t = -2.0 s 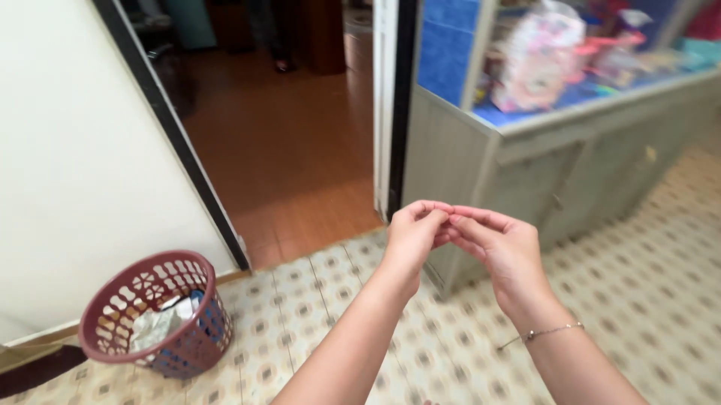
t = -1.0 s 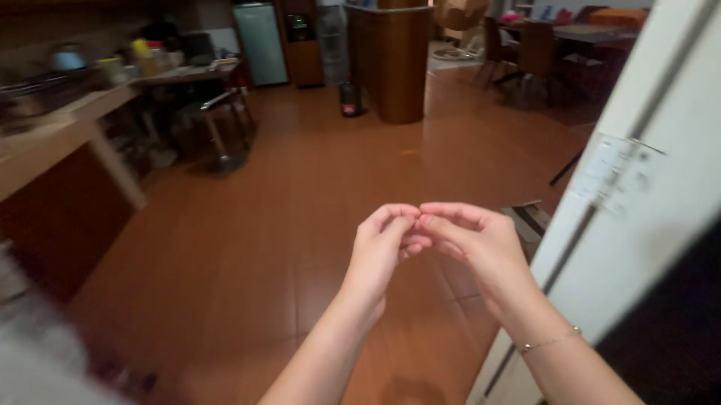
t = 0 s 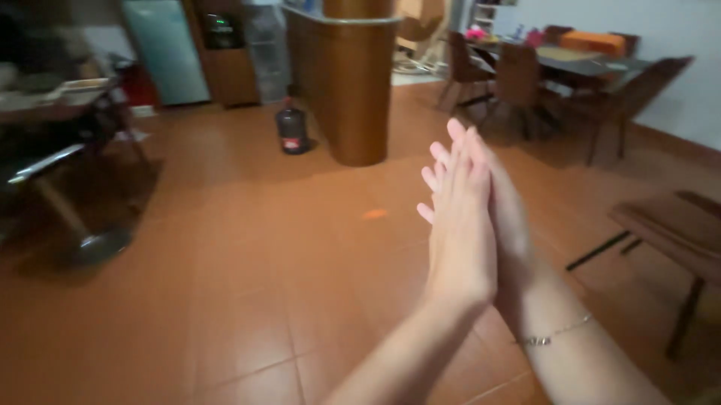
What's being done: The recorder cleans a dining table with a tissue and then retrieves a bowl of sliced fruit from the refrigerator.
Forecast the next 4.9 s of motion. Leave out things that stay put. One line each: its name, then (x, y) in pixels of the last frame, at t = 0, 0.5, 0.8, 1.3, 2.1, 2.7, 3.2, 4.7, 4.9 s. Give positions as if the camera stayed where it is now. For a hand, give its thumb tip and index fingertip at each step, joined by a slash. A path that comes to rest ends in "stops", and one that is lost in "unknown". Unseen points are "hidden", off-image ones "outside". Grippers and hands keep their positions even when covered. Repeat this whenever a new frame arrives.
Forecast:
left hand: (478, 170)/(464, 136) (492, 53)/(487, 80) (484, 38)/(485, 56) (497, 20)/(498, 36) (521, 12)/(531, 24) (527, 9)/(534, 13) (514, 10)/(515, 9) (526, 44)/(527, 45) (525, 41)/(525, 42)
right hand: (485, 142)/(449, 121) (466, 58)/(462, 77) (467, 39)/(464, 54) (486, 22)/(481, 31) (525, 14)/(515, 23) (528, 9)/(520, 13) (514, 8)/(510, 9) (531, 36)/(530, 39) (533, 43)/(531, 46)

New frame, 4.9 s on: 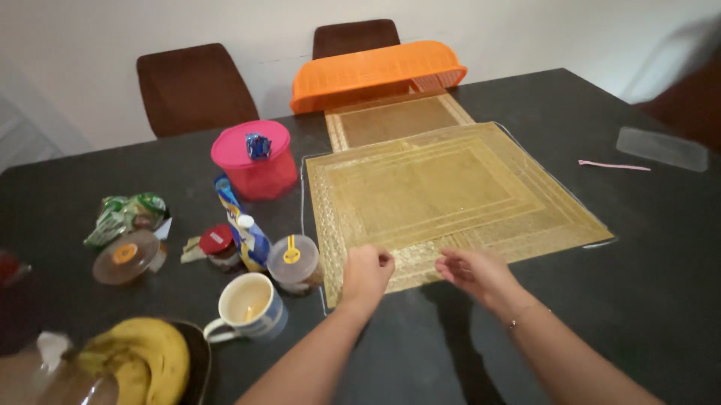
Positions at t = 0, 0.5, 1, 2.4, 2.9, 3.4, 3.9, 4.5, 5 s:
gold woven placemat: (434, 187) (434, 187) (435, 195) (453, 242) (463, 273) (465, 285) (468, 305) (452, 303) (458, 310)
left hand: (391, 258)/(389, 256) (371, 263)/(366, 265) (367, 263)/(364, 260) (374, 332)/(381, 322) outside/(437, 402) outside outside outside outside/(354, 400)
right hand: (448, 250)/(443, 258) (461, 251)/(455, 258) (472, 242)/(470, 245) (523, 285)/(528, 291) (552, 305)/(548, 310) (564, 310)/(564, 309) (610, 322)/(610, 327) (629, 317)/(632, 310) (653, 343)/(657, 342)

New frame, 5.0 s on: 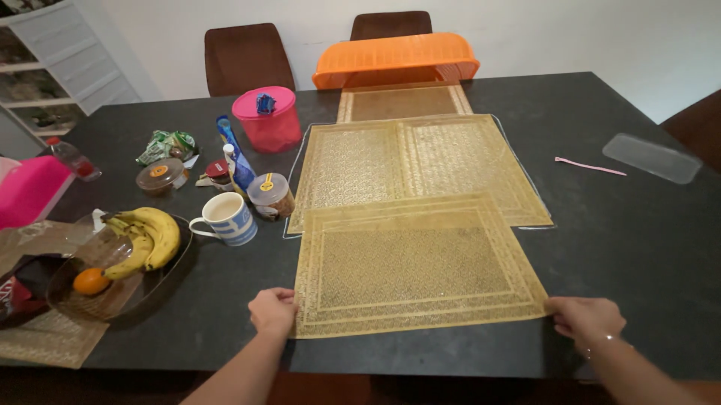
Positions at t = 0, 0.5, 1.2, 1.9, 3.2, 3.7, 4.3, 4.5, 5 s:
gold woven placemat: (410, 263) (419, 277) stops
left hand: (294, 304)/(292, 294) (292, 315)/(291, 304) (296, 312)/(293, 300) (297, 311)/(295, 300) (315, 287)/(316, 286) (201, 295)/(213, 289) outside/(1, 293) outside outside
right hand: (552, 305)/(558, 306) (565, 337)/(568, 339) (557, 314)/(562, 317) (554, 313)/(558, 315) (362, 268)/(378, 285) (185, 265)/(188, 258) outside outside outside

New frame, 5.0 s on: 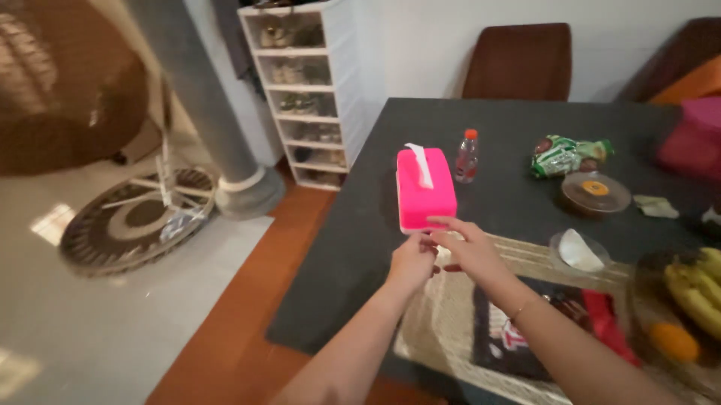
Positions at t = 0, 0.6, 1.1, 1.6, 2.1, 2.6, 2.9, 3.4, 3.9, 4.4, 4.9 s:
white paper tissue: (421, 164) (423, 164) (508, 230) outside outside outside outside outside outside outside outside
left hand: (433, 254)/(439, 245) (394, 200)/(403, 202) (542, 234)/(563, 252) outside outside outside outside outside outside outside outside
right hand: (440, 235)/(429, 232) (426, 179)/(431, 186) (532, 249)/(519, 253) outside outside outside outside outside outside outside outside

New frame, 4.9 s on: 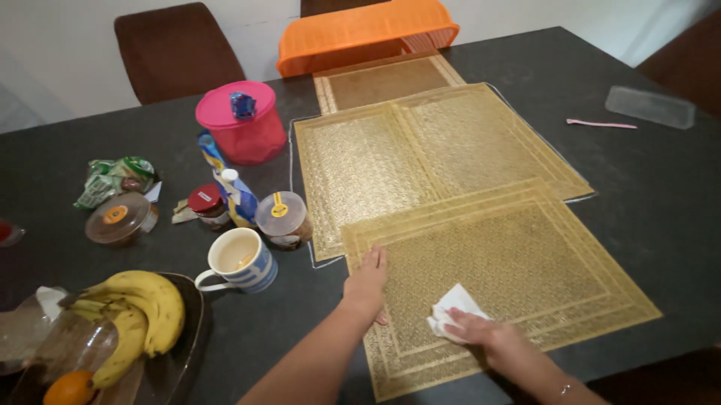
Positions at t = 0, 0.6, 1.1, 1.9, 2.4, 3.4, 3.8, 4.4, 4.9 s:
white paper tissue: (457, 314) (468, 269) (491, 279) (501, 266) (433, 279) (390, 268) (385, 283) (399, 215) (471, 195)
left hand: (374, 324)/(382, 248) (358, 264)/(364, 241) (361, 301)/(353, 249) (365, 305)/(356, 244) (365, 306)/(357, 244) (362, 306)/(348, 234) (364, 286)/(348, 237) (358, 250)/(354, 234) (384, 231)/(386, 227)
right hand: (473, 343)/(444, 327) (481, 270)/(468, 256) (495, 296)/(501, 274) (492, 285)/(488, 264) (423, 291)/(414, 285) (396, 281)/(392, 281) (406, 287)/(384, 270) (405, 214)/(401, 217) (475, 201)/(476, 201)

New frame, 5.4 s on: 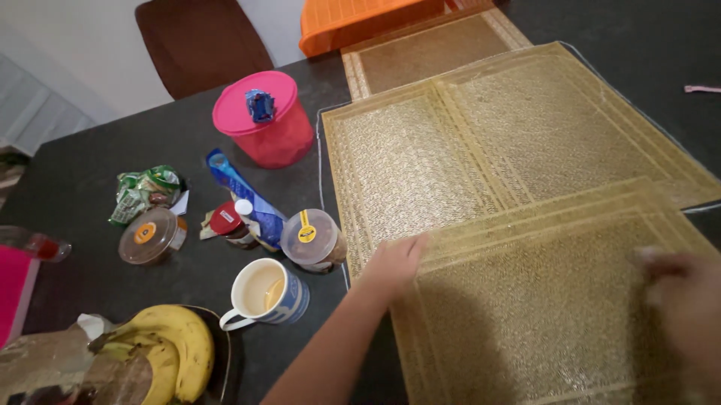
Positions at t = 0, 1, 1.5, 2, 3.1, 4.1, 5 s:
white paper tissue: (550, 238) (569, 311) (567, 309) (521, 303) (672, 398) (473, 370) (537, 390)
left hand: (412, 282)/(424, 234) (404, 367)/(377, 289) (404, 371)/(395, 322) (403, 369)/(404, 321) (418, 383)/(396, 308) (410, 374)/(407, 317) (460, 325)/(445, 315)

